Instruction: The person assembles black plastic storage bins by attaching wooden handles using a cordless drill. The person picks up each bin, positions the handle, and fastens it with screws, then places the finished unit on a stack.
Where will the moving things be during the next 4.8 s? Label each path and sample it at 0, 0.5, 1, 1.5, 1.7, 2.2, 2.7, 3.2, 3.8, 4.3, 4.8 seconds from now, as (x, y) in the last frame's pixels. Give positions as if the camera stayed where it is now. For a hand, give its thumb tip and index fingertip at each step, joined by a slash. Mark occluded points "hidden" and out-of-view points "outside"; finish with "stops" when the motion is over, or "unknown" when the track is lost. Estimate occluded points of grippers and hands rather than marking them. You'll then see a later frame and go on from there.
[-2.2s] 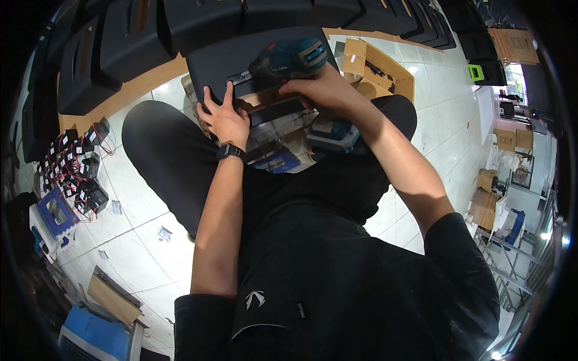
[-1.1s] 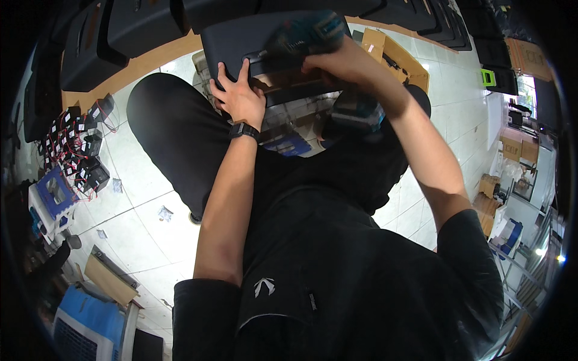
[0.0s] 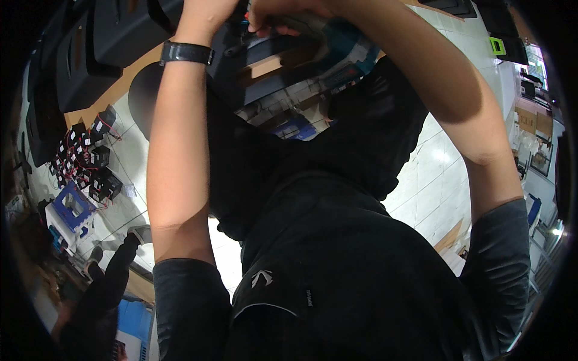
teal cordless drill: (294, 20) (286, 23) (290, 23) (301, 22) (305, 19) (303, 15) (302, 16) (302, 18) (301, 16) (243, 2) outside
small black handle end cap: hidden hidden hidden hidden hidden hidden hidden hidden hidden (222, 48) (231, 40)
left hand: outside outside outside outside outside outside outside outside outside (230, 47)/(228, 37) (239, 49)/(233, 49)
right hand: (253, 28)/(257, 29) (244, 31)/(251, 32) (242, 34)/(252, 39) (265, 35)/(265, 36) (265, 33)/(265, 33) (257, 26)/(271, 17) (246, 25)/(261, 24) (247, 26)/(260, 26) (245, 24)/(259, 25) (250, 32)/(263, 28) (332, 5)/outside

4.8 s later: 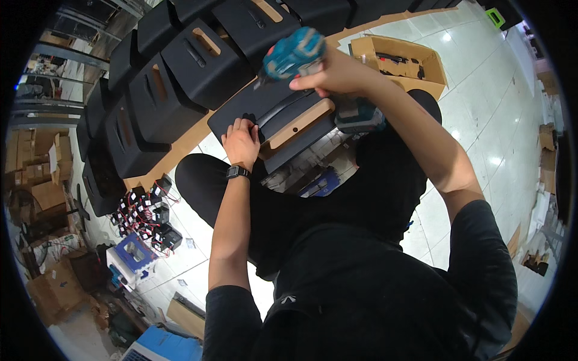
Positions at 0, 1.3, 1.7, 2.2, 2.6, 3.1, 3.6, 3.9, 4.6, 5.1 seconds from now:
teal cordless drill: (305, 65) (328, 52) (330, 51) (325, 54) stops
left hand: (256, 126)/(251, 127) (241, 124)/(231, 128) (244, 130)/(238, 125) (243, 125)/(232, 126) (243, 125)/(236, 123) (246, 123)/(233, 123) (240, 122)/(227, 129) (248, 125)/(240, 123) (249, 125)/(239, 125) (247, 94)/(239, 106)
right hand: (293, 86)/(298, 77) (331, 52)/(335, 50) (333, 52)/(338, 51) (328, 56)/(332, 57) (328, 56)/(332, 56) (328, 57)/(333, 57) (331, 56)/(335, 56) (331, 55)/(335, 55) (329, 56)/(333, 57) (331, 55)/(334, 52)

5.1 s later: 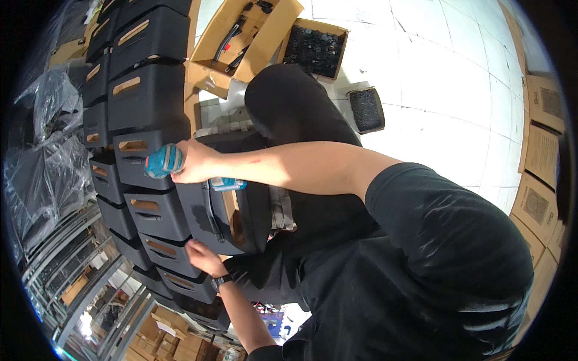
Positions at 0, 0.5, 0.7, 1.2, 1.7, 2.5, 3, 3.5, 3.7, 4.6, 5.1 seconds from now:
teal cordless drill: (175, 163) (169, 166) (162, 169) (172, 238) (170, 249) (152, 250) (172, 248) (164, 240) (164, 240) (165, 220) (166, 210)
small black screw: hidden hidden hidden hidden hidden hidden hidden (223, 241) (231, 295) hidden hidden
left hand: (189, 241)/(197, 244) (145, 66)/(128, 65) (136, 140)/(109, 147) (147, 230)/(152, 215) (149, 250)/(156, 248) (138, 256)/(140, 245) (144, 258)/(150, 249) (228, 271)/(203, 268) (243, 298)/(225, 299) (168, 271)/(166, 268) (176, 264)/(175, 261)
right hand: (174, 179)/(173, 167) (168, 179)/(167, 166) (173, 187)/(164, 171) (197, 227)/(157, 216) (364, 98)/(363, 94) (366, 119)/(365, 120) (354, 105)/(355, 105) (229, 234)/(218, 226) (233, 291)/(230, 291) (179, 231)/(163, 215) (173, 210)/(173, 205)

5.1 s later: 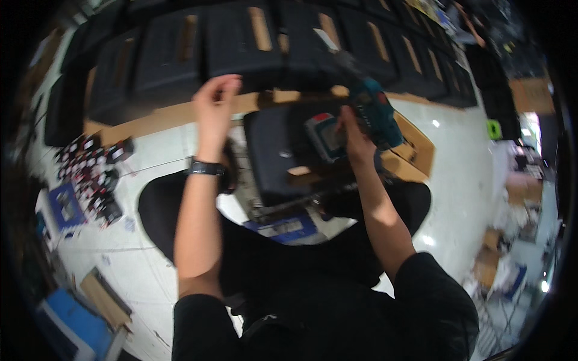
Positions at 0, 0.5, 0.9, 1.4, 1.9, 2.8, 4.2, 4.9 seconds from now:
teal cordless drill: (366, 116) (390, 192) (375, 186) (372, 183) (359, 168) (346, 157) (347, 138) (383, 140)
left hand: (239, 82)/(240, 78) (289, 142)/(294, 135) (293, 148)/(297, 141) (293, 151)/(297, 144) (295, 150)/(298, 144) (292, 162)/(289, 150) (362, 125)/(357, 123) (288, 150)/(288, 140)
right hand: (345, 112)/(347, 111) (368, 200)/(369, 193) (356, 194)/(355, 181) (356, 197)/(355, 181) (348, 180)/(344, 165) (337, 175)/(341, 169) (339, 160)/(346, 155) (373, 152)/(369, 149)

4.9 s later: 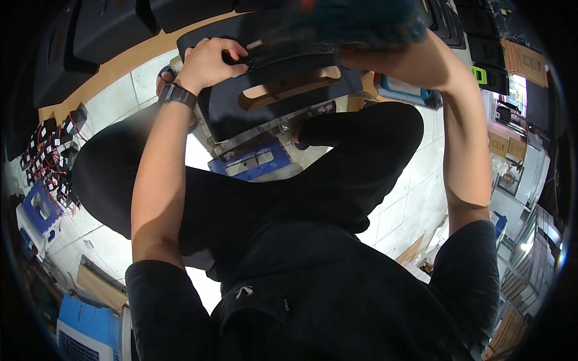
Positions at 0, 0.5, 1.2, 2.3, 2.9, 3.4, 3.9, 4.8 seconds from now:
teal cordless drill: (366, 32) (365, 73) (338, 70) (298, 28) (292, 27) (298, 29) stops
left hand: (242, 67)/(241, 56) (227, 36)/(224, 38) (244, 73)/(246, 64) (236, 69)/(244, 61) (240, 72)/(236, 61) (237, 68)/(243, 62) stops
right hand: (352, 50)/(346, 47) (348, 97)/(343, 80) (321, 90)/(318, 73) (322, 54)/(315, 40) (316, 52)/(307, 37) (319, 56)/(304, 36) (327, 57)/(312, 37) (324, 47)/(306, 30)

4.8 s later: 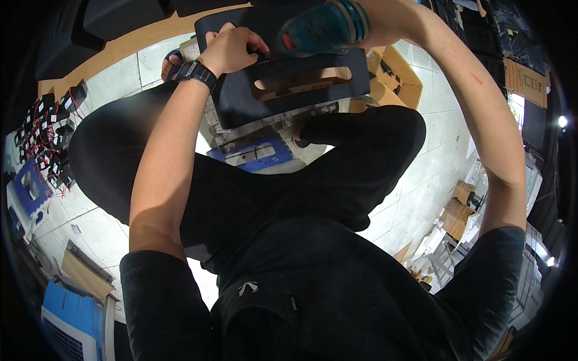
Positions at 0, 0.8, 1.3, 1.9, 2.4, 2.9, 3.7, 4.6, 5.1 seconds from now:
teal cordless drill: (329, 25) (328, 23) (325, 23) (327, 24) (325, 24) (322, 22) (289, 24) (347, 50) (387, 67)
small black handle end cap: hidden hidden hidden hidden hidden hidden hidden (254, 38) (243, 52)
right hand: (349, 46)/(333, 27) (348, 42)/(334, 24) (350, 38)/(332, 23) (347, 37)/(333, 24) (348, 38)/(333, 23) (345, 36)/(330, 23) (322, 29)/(318, 26) (353, 55)/(342, 35) (374, 63)/(382, 50)

